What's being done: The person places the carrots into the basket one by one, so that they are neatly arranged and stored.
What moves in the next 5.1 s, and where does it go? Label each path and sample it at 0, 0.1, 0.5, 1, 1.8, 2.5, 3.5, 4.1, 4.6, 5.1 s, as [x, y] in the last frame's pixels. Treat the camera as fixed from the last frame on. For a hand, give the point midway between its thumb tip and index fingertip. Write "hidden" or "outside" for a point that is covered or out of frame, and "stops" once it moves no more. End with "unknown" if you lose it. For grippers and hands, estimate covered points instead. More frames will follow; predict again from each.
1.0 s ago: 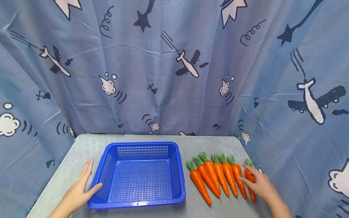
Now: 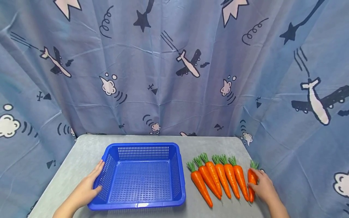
orange carrot with green top: [252, 182] [252, 181] [252, 180] [242, 171] [215, 162] [194, 159] [167, 159] [149, 158] [135, 163] [126, 167]
right hand: [254, 175] [253, 175] [253, 171] [245, 161] [219, 152] [198, 148] [171, 148] [153, 147] [138, 154] [131, 158]

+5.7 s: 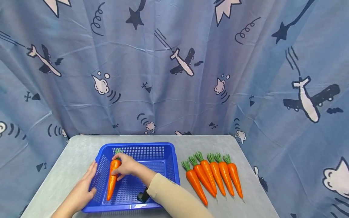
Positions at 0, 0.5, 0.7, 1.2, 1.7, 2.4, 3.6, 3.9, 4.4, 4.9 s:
orange carrot with green top: [113, 177] [109, 182] stops
right hand: [118, 167] [116, 173] [114, 173] [113, 171] [112, 170] [119, 162] [145, 157] [150, 157] [161, 153] [174, 154]

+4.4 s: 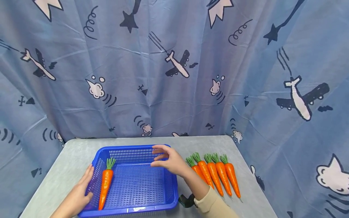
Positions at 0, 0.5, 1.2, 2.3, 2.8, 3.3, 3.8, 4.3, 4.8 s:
orange carrot with green top: [232, 177] [232, 177] [232, 177] [232, 177] [232, 177] [232, 177] [231, 177] [233, 174] [225, 164]
right hand: [158, 155] [170, 156] [190, 154] [225, 157] [234, 161] [235, 166] [232, 167] [236, 164] [230, 154]

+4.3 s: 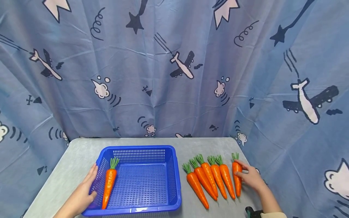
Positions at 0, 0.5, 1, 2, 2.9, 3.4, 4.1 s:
orange carrot with green top: [237, 177] [229, 166] [221, 163] [198, 158] [175, 158] [165, 159] [147, 162]
right hand: [241, 166] [234, 156] [226, 152] [205, 148] [181, 148] [170, 148] [151, 152]

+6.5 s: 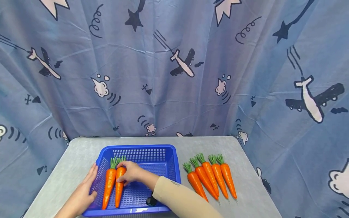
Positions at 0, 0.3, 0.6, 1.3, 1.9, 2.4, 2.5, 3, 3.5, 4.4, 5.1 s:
right hand: [124, 175] [124, 176] [123, 174] [125, 164] [131, 159] [143, 155] [145, 154] [158, 151] [169, 148] [189, 146] [206, 149]

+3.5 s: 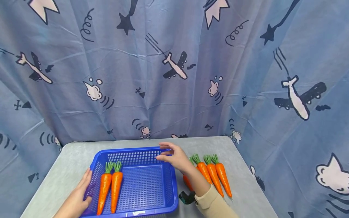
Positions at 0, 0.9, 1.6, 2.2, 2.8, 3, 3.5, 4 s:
right hand: [164, 149] [184, 147] [200, 149] [215, 152] [223, 159] [224, 162] [223, 165] [224, 166]

